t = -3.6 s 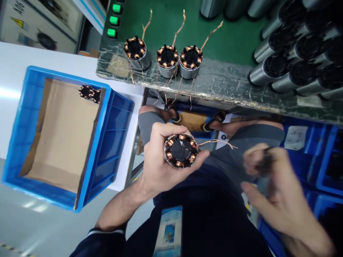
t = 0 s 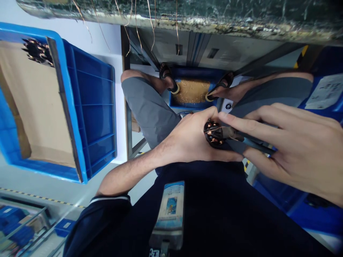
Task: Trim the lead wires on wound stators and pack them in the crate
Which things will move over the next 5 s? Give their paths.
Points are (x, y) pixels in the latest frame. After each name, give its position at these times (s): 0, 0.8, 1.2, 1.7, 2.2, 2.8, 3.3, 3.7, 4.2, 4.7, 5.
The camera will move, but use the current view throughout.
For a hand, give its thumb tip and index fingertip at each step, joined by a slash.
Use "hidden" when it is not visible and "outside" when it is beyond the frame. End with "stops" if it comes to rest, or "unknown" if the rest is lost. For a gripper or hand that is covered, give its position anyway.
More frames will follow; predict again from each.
copper-wound stator: outside outside outside outside outside (115, 64) (172, 129) (174, 134) (191, 138) (200, 138) (201, 134)
copper-wound stator: (215, 133) (213, 148) (110, 118) (21, 61) (15, 49) stops
blue-handled wire cutters: (241, 137) (228, 134) (213, 135) (199, 136) (188, 137) (209, 135) (218, 131) (220, 138) (198, 113) (235, 141) (237, 146)
left hand: (244, 160)/(218, 132) (214, 180)/(205, 140) (125, 132)/(112, 127) (40, 64)/(23, 62) outside unknown
right hand: (245, 140)/(223, 117) (219, 159)/(211, 142) unknown

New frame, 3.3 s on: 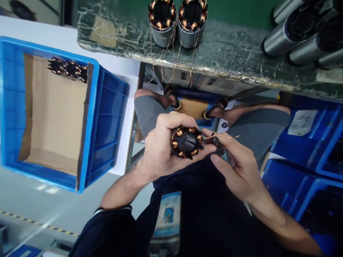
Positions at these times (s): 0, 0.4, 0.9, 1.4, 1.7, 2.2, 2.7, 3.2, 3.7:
copper-wound stator: (186, 142) (187, 146) (196, 152) (205, 151) (206, 147) (212, 141) (212, 140) (217, 141) (224, 149)
blue-handled wire cutters: (220, 147) (221, 153) (204, 131) (233, 156) (235, 161) (237, 154) (236, 153) (240, 151) (241, 150)
left hand: (218, 159)/(192, 125) (212, 153)/(195, 131) (213, 167)/(207, 143) (225, 190)/(223, 167) (225, 177)/(216, 153) (232, 166)/(221, 147) (233, 163)/(216, 144) (239, 161)/(219, 144) (235, 164)/(231, 151)
right hand: (210, 158)/(205, 136) (209, 157)/(201, 143) (203, 150)/(199, 149) (207, 169)/(206, 150) (247, 164)/(220, 143) (248, 159)/(226, 137) (245, 158)/(222, 138) (245, 155)/(226, 135) (242, 151)/(223, 130)

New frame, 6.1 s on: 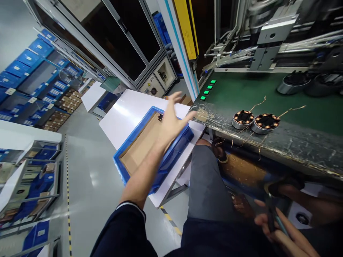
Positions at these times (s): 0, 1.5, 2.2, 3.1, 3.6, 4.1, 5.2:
copper-wound stator: (243, 119) (261, 214) (267, 216) (278, 234) (274, 225) (276, 227) (283, 225)
blue-handled wire cutters: hidden (311, 245) (291, 205) outside outside outside (317, 229)
left hand: (193, 115)/(181, 96) (299, 238)/(291, 204) (284, 253)/(278, 204) outside/(305, 251) outside/(295, 235) outside/(282, 221) (268, 193)/(294, 227)

